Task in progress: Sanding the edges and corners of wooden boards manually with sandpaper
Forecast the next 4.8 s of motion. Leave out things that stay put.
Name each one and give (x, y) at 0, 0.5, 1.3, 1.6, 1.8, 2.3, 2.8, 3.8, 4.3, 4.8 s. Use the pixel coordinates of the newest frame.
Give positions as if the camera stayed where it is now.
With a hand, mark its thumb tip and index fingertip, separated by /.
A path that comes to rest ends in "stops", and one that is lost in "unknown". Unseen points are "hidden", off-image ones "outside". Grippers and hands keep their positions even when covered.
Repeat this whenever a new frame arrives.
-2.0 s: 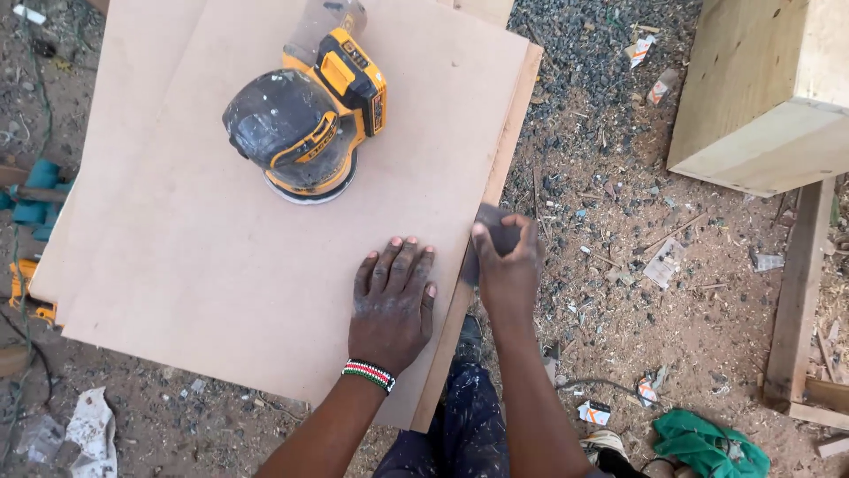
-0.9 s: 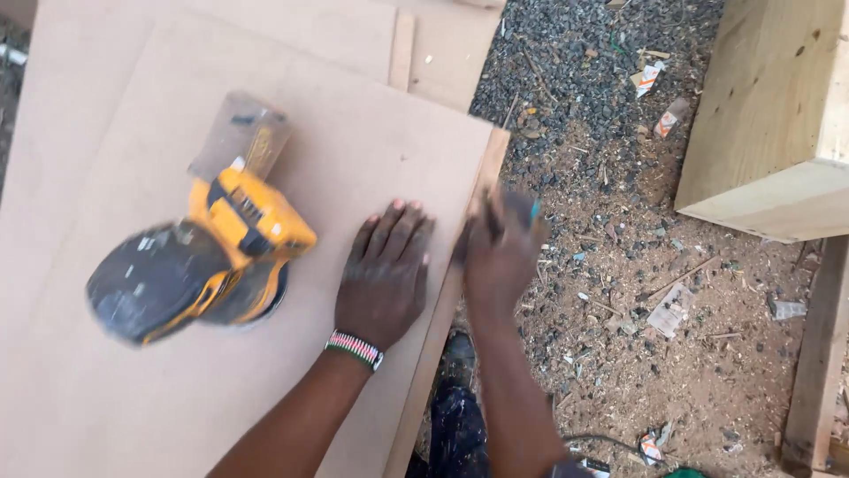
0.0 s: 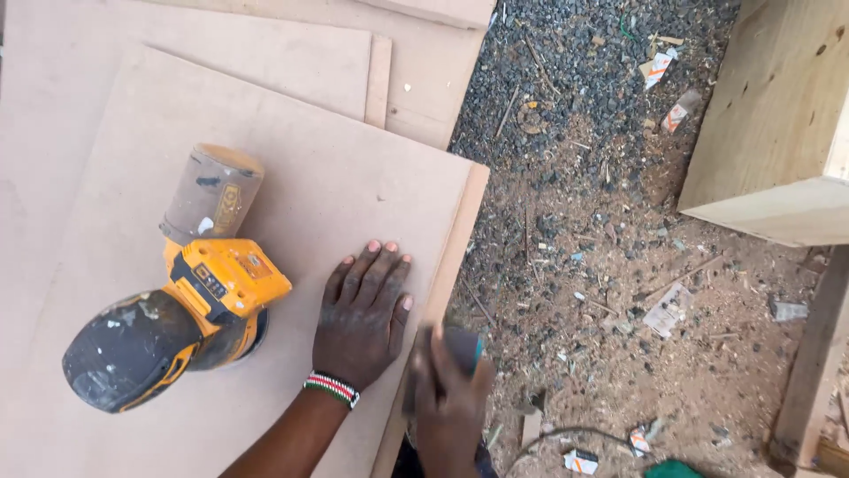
folded dark sandpaper with teal backing: (446, 361) (453, 264) (443, 362) (490, 191) (454, 300) (513, 133) outside outside outside outside
left hand: (404, 294)/(408, 257) (406, 292)/(409, 257) (403, 293)/(405, 257) (406, 292)/(409, 255) (404, 292)/(408, 254) (403, 290)/(407, 256) (339, 445)/(320, 399) (337, 464)/(312, 421) stops
right hand: (423, 346)/(439, 318) (450, 258)/(489, 227) (453, 340)/(435, 329) (503, 155)/(486, 131) (467, 264)/(476, 237) (521, 92)/(535, 82) outside outside outside outside

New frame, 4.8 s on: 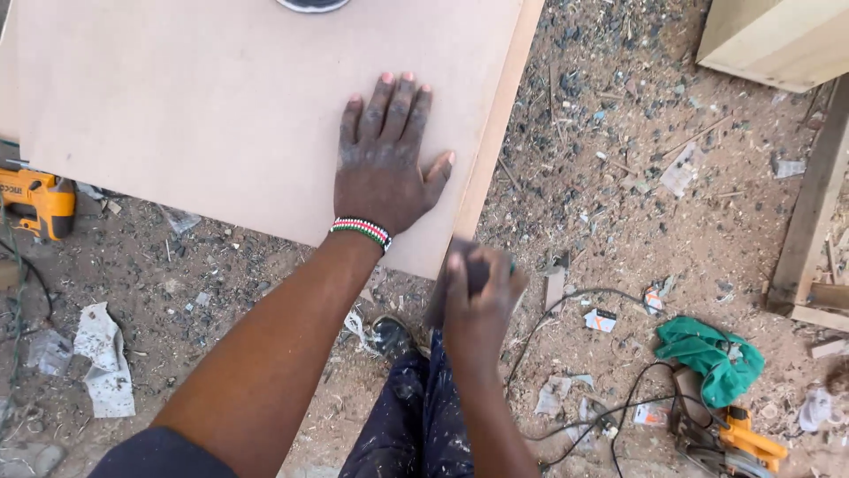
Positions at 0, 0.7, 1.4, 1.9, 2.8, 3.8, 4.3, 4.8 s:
folded dark sandpaper with teal backing: (460, 276) (441, 394) (489, 384) (457, 312) (388, 256) (345, 230) (397, 243) (454, 232)
left hand: (448, 153)/(428, 86) (453, 160)/(429, 96) (313, 255)/(278, 238) (265, 219)/(302, 213) (282, 189)/(338, 188) (302, 194)/(341, 195) (297, 187)/(324, 175) (421, 252)/(422, 259)
right hand: (461, 249)/(475, 251) (432, 374)/(449, 367) (483, 363)/(496, 361) (439, 302)/(468, 280) (354, 249)/(381, 223) (326, 250)/(329, 178) (363, 241)/(403, 203) (431, 209)/(449, 184)

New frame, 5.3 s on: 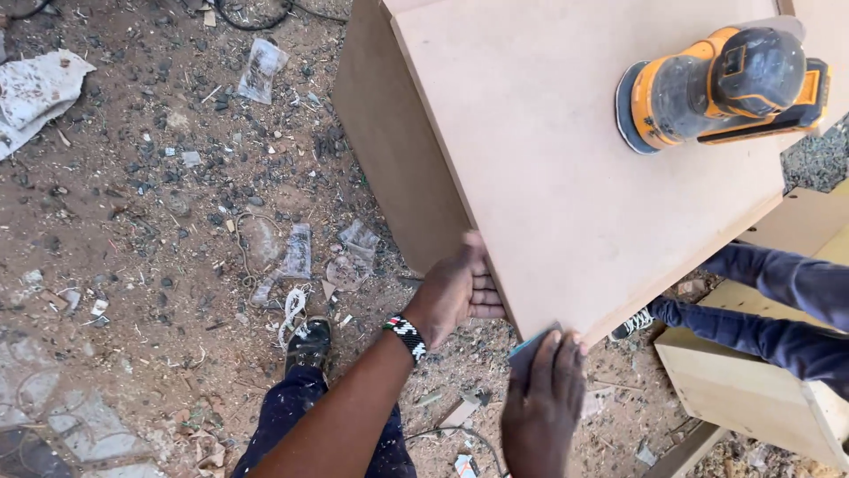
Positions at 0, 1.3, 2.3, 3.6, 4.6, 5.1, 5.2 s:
folded dark sandpaper with teal backing: (533, 353) (527, 273) (555, 354) (577, 389) (526, 317) (479, 240) (474, 220)
left hand: (473, 240)/(512, 270) (495, 292)/(516, 307) (495, 285)/(520, 310) (537, 356)/(523, 371) (565, 319)/(492, 252) (492, 230)/(410, 197) (480, 204)/(413, 168)
right hand: (518, 365)/(550, 327) (506, 276)/(546, 234) (534, 339)/(567, 343) (591, 358)/(603, 343) (580, 275)/(525, 271) (559, 183)/(564, 173) (559, 184)/(563, 174)

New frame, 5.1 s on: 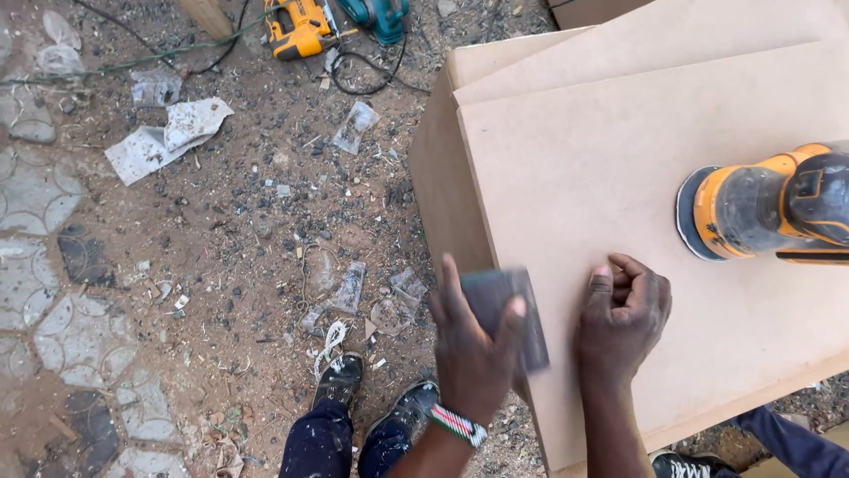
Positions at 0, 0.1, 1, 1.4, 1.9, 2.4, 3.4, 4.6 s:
folded dark sandpaper with teal backing: (507, 316) (506, 296) (527, 340) (432, 97) (375, 275) (375, 269) (618, 380) outside
left hand: (521, 309)/(449, 262) (513, 281)/(456, 237) (561, 334)/(503, 282) (459, 94)/(401, 65) (376, 251)/(368, 233) (382, 244)/(383, 220) (562, 377)/(509, 332) (559, 441)/(539, 399)
right hand: (603, 273)/(610, 263) (603, 274)/(610, 264) (606, 275)/(605, 270) (590, 287)/(601, 272) (460, 190)/(482, 155) (464, 308)/(481, 264) (633, 390)/(650, 368) outside/(671, 477)

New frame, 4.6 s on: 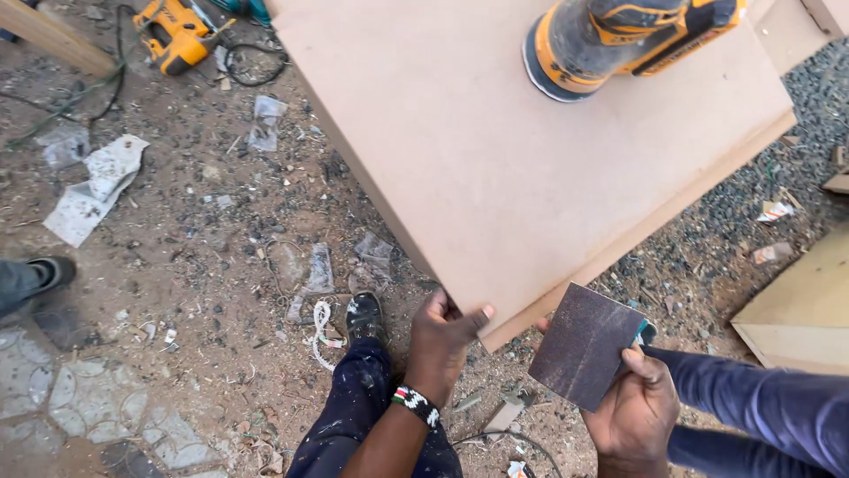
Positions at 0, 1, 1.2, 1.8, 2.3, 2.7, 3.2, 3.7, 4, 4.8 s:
folded dark sandpaper with teal backing: (588, 345) (521, 359) (548, 342) (579, 385) (617, 390) (569, 371) (637, 275) (577, 285) (563, 286) (677, 202)
left hand: (493, 311)/(476, 286) (476, 300)/(482, 304) (475, 300)/(479, 303) (539, 373)/(544, 327) (563, 314)/(596, 286) (522, 327)/(570, 295) (554, 230)/(588, 202) (547, 228)/(583, 206) (551, 225)/(589, 199) (593, 229)/(624, 189)
right hand: (629, 355)/(595, 306) (508, 337)/(529, 341) (528, 327)/(555, 342) (599, 361)/(601, 364) (638, 376)/(640, 368) (573, 364)/(582, 347) (655, 273)/(653, 256) (584, 271)/(601, 276) (591, 260)/(593, 283) (704, 176)/(708, 191)

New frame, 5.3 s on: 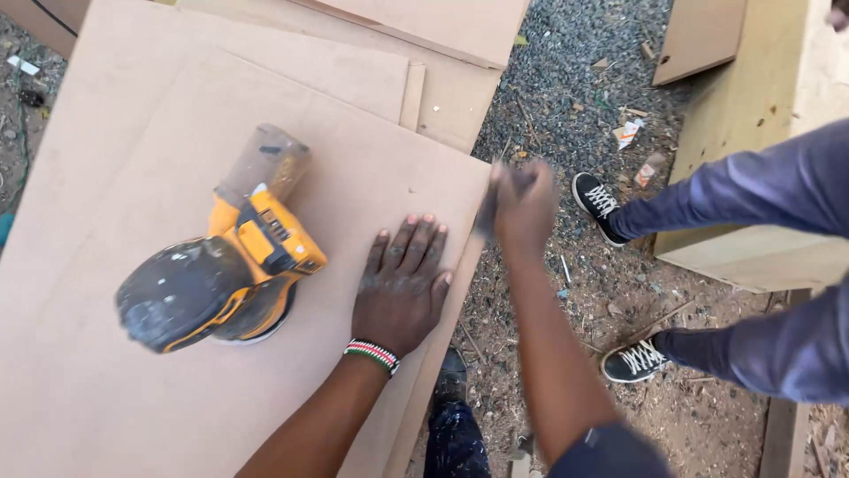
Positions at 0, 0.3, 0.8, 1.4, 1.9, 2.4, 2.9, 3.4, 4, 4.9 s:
folded dark sandpaper with teal backing: (499, 202) (502, 197) (493, 217) (473, 310) (504, 216) (523, 164) (478, 279) (542, 188) (490, 217) (509, 177)
left hand: (449, 273)/(444, 230) (456, 265)/(448, 227) (460, 242)/(438, 226) (452, 241)/(433, 225) (449, 243)/(429, 227) (452, 244)/(432, 227) (452, 239)/(437, 223) (451, 237)/(436, 222) (459, 240)/(438, 229) (450, 241)/(434, 227)
right hand: (494, 174)/(518, 175) (530, 154)/(514, 163) (491, 223)/(494, 196) (490, 302)/(455, 278) (495, 207)/(490, 192) (511, 160)/(514, 127) (464, 265)/(481, 222) (534, 137)/(539, 130) (499, 187)/(516, 199) (507, 132)/(515, 152)

